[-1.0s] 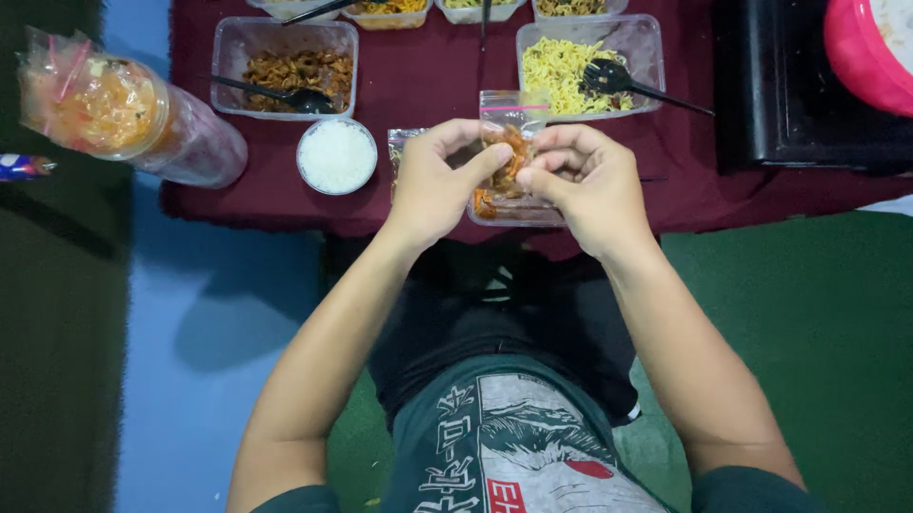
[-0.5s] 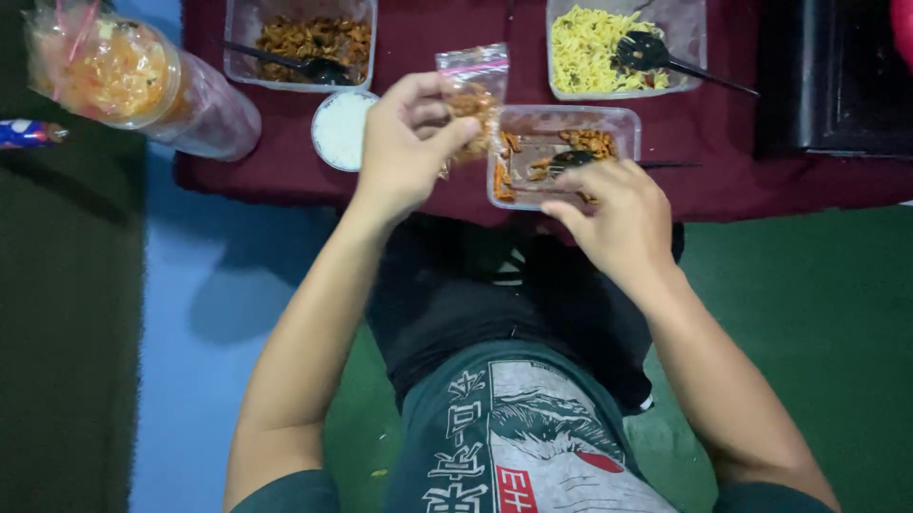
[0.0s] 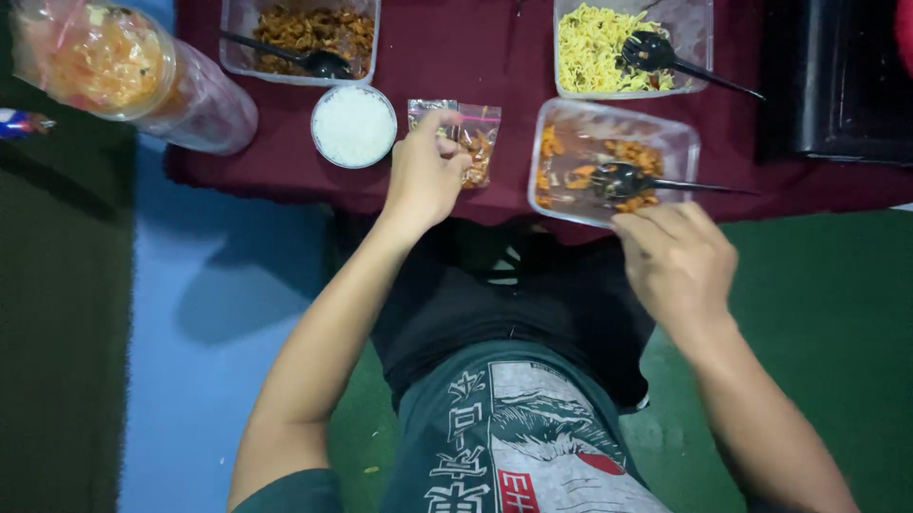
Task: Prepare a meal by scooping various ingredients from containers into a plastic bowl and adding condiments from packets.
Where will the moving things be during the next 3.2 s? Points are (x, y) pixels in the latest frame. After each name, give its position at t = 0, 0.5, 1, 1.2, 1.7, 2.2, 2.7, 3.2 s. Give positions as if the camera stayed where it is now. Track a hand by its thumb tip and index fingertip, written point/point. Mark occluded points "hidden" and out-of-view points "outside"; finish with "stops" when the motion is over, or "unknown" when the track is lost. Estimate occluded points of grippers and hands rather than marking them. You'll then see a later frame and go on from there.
clear plastic container of orange fried strips with black spork: (613, 165) (619, 47) (440, 44) (451, 40) (449, 29) (456, 34) stops
left hand: (461, 159)/(461, 121) (445, 173)/(445, 155) (433, 194)/(433, 177) (415, 194)/(423, 178) (411, 184)/(414, 173) (384, 157)/(351, 140) (466, 130)/(431, 95) (477, 143)/(443, 105)
right hand: (625, 212)/(615, 221) (626, 105)/(626, 118) (475, 92)/(481, 104) (494, 86)/(484, 97) (484, 79)/(476, 74) (463, 179)/(495, 139) (501, 134)/(512, 125) (500, 131)/(500, 124)

